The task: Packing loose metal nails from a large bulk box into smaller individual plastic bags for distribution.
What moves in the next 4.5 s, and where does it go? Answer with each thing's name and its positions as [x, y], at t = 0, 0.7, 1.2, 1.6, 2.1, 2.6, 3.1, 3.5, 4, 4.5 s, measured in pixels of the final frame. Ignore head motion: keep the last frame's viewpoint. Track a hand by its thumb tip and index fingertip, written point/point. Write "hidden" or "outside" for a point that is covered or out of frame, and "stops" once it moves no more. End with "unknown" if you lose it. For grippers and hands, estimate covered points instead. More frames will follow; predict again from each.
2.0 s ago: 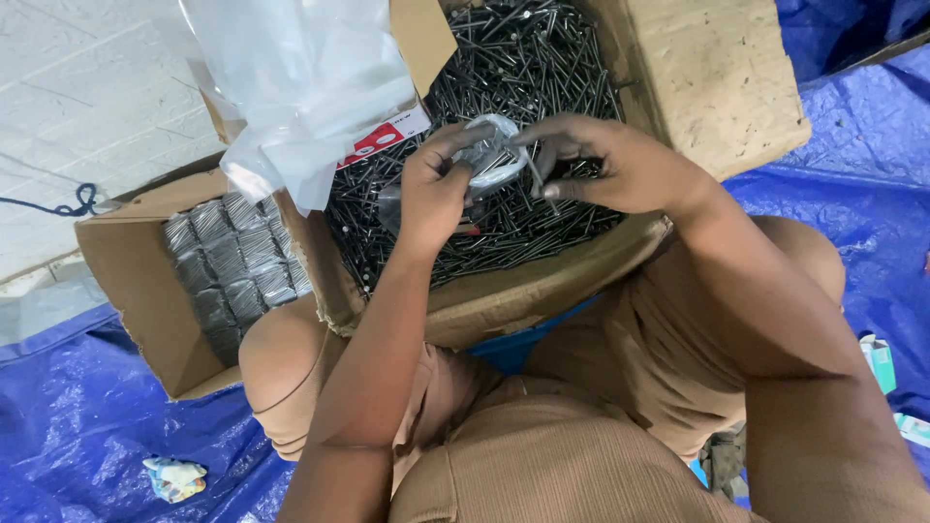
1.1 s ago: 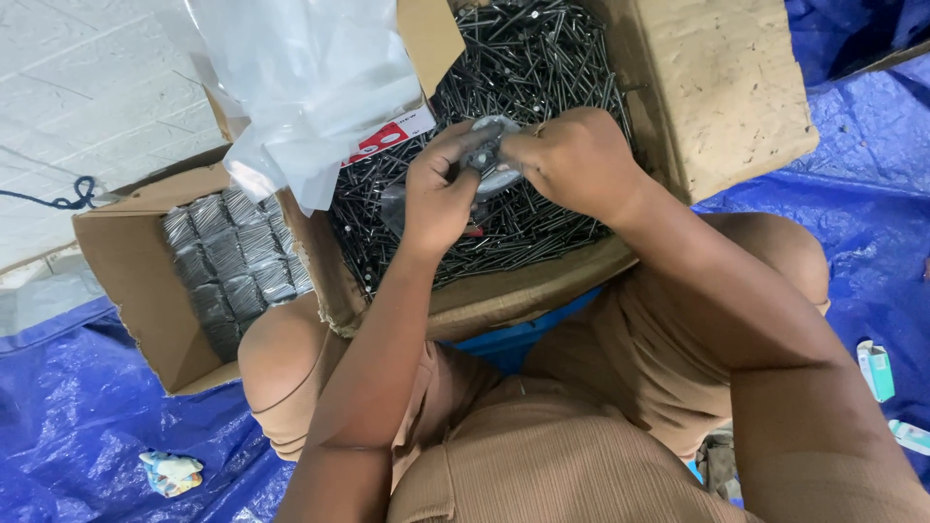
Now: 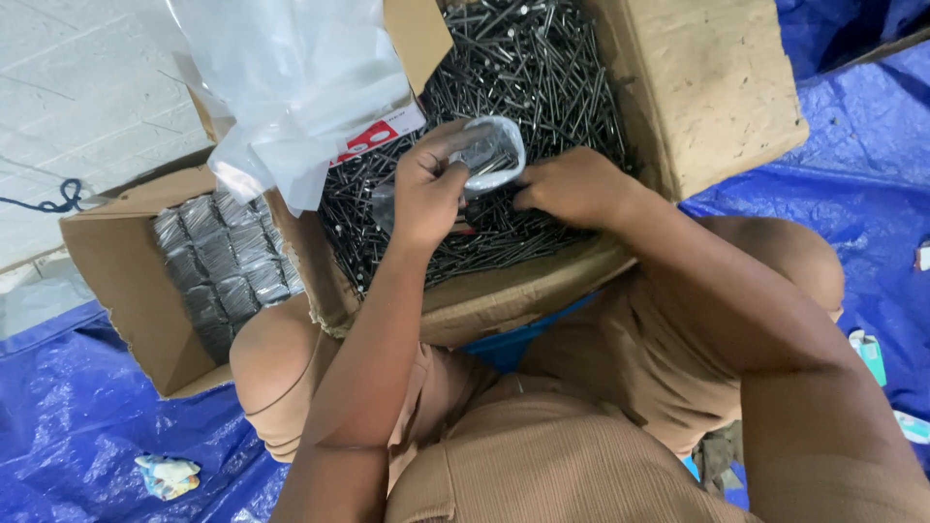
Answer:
left hand: [454, 173]/[486, 131] [456, 174]/[488, 129] [460, 178]/[484, 133] [461, 175]/[491, 127] [457, 174]/[490, 126] [456, 175]/[488, 128] [463, 180]/[491, 139] [477, 178]/[503, 141] [457, 177]/[490, 142] [458, 177]/[492, 134]
right hand: [544, 194]/[532, 206] [555, 147]/[548, 144] [482, 151]/[489, 166] [513, 161]/[497, 167] [565, 188]/[544, 188] [574, 195]/[552, 190] [510, 165]/[504, 172] [522, 160]/[514, 173] [555, 181]/[540, 180] [568, 200]/[553, 199]

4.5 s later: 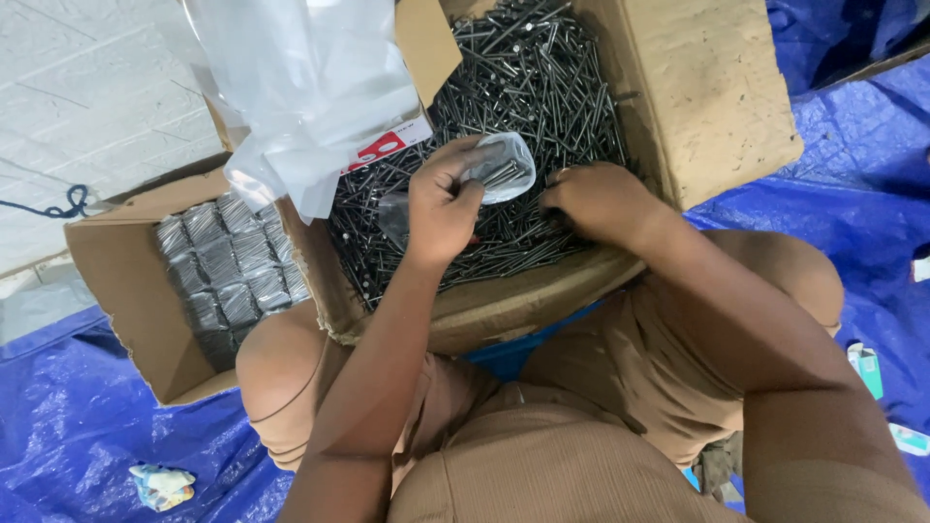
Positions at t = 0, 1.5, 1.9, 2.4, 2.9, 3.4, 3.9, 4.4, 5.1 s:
right hand: [571, 208]/[555, 207] [495, 177]/[494, 190] [559, 214]/[540, 220] [574, 205]/[553, 201] [544, 160]/[568, 124] [508, 166]/[501, 183] [560, 202]/[541, 188] [557, 218]/[540, 216] [548, 192]/[539, 148]

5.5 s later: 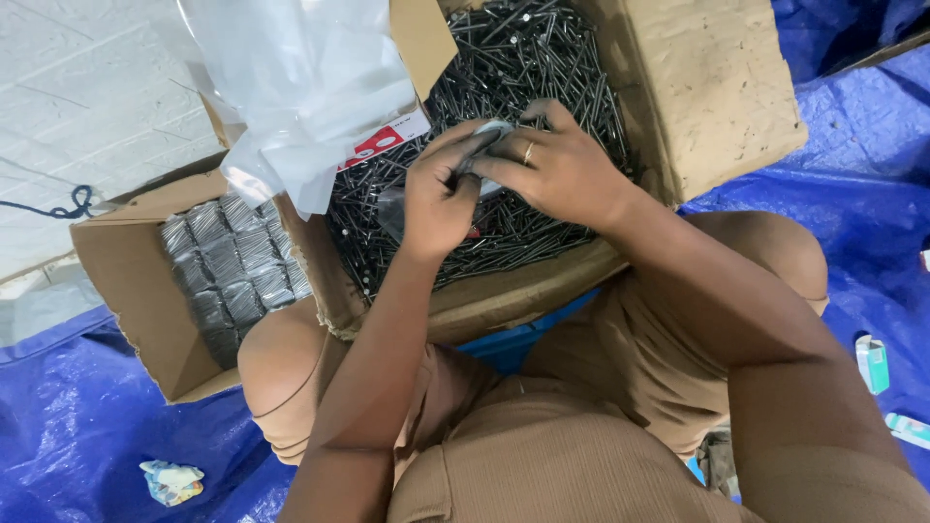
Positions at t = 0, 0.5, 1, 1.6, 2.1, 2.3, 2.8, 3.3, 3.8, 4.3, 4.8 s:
small bunch of metal nails: hidden hidden hidden hidden [531, 137] [500, 146] hidden hidden hidden hidden hidden
right hand: [493, 161]/[482, 163] [498, 161]/[502, 170] [538, 213]/[529, 208] [591, 194]/[570, 196] [526, 156]/[533, 132] [508, 163]/[501, 128] [505, 168]/[497, 174] [560, 167]/[546, 179] [564, 204]/[548, 191] [515, 151]/[515, 142] [495, 167]/[500, 168]

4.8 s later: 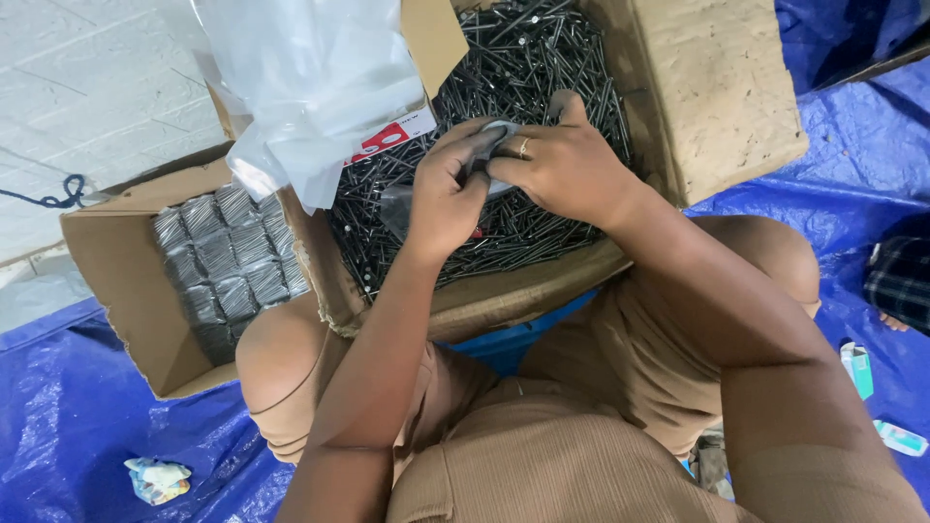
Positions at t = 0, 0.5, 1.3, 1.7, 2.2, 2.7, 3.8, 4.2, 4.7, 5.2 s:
small clear plastic bag of nails: [484, 155] [491, 162] [499, 156] [499, 159] [500, 158] [496, 164] [497, 162] [501, 163] [489, 161] [486, 166]
right hand: [502, 167]/[507, 169] [530, 177]/[509, 186] [579, 208]/[559, 207] [594, 194]/[558, 192] [576, 183]/[564, 165] [528, 155]/[515, 154] [559, 202]/[546, 199] [580, 219]/[555, 175] [509, 169]/[500, 179] [511, 191]/[507, 193]

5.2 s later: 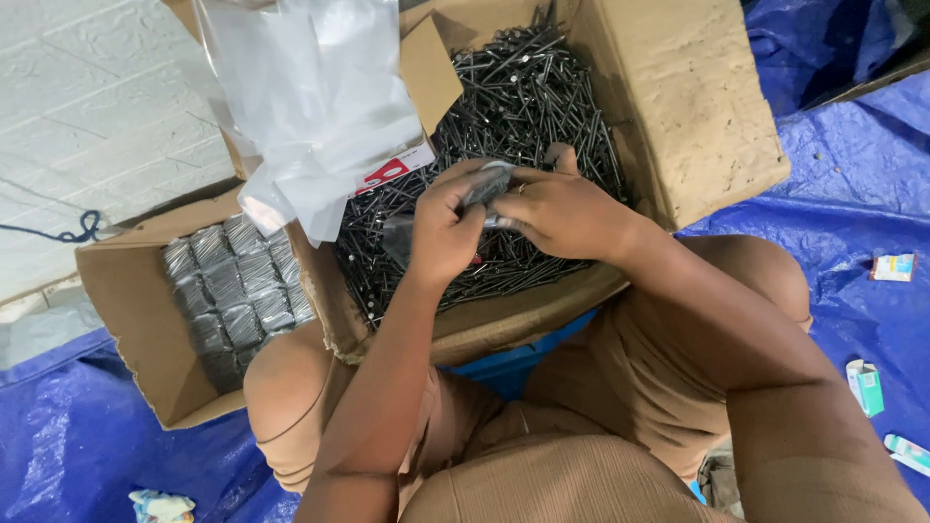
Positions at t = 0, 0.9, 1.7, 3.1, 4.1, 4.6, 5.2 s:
right hand: [510, 214]/[506, 215] [540, 246]/[532, 229] [504, 201]/[503, 206] [582, 193]/[564, 182] [528, 200]/[527, 177] [568, 233]/[553, 223] [545, 189]/[558, 167]

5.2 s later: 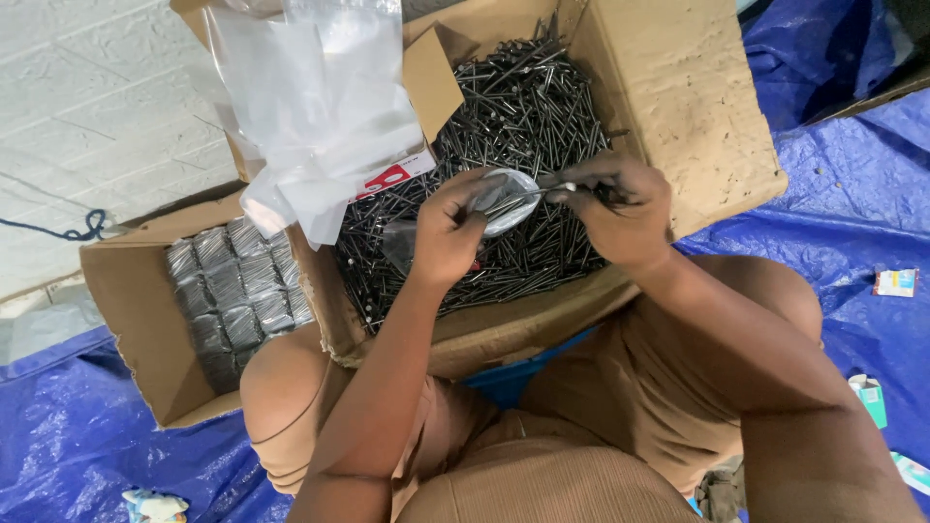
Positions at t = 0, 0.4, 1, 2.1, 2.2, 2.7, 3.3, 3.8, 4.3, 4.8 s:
right hand: [544, 196]/[557, 174] [507, 205]/[509, 220] [579, 235]/[561, 230] [514, 195]/[520, 174] [504, 197]/[508, 199] [511, 202]/[504, 211] [547, 223]/[537, 208] [520, 204]/[520, 190] [523, 202]/[518, 192] [553, 220]/[542, 217]

